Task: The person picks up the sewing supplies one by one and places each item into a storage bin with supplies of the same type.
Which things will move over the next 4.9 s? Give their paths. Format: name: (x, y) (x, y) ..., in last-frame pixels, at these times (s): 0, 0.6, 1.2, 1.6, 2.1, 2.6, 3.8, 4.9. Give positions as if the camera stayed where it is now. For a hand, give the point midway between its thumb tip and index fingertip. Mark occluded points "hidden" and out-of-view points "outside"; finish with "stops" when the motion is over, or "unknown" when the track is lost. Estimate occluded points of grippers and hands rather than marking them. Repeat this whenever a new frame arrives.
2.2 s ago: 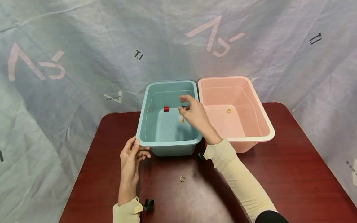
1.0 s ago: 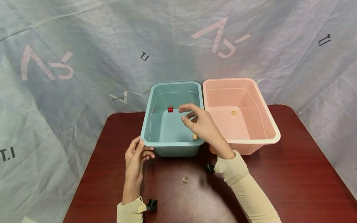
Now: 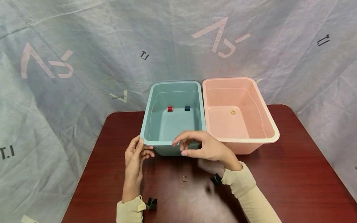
small gold metal ring: (185, 179) (185, 179) (185, 179) (185, 179) (185, 179) (184, 177) (187, 166) (196, 147)
right hand: (179, 149) (181, 163) (182, 172) (181, 176) (183, 178) (183, 179) (187, 171) (196, 150)

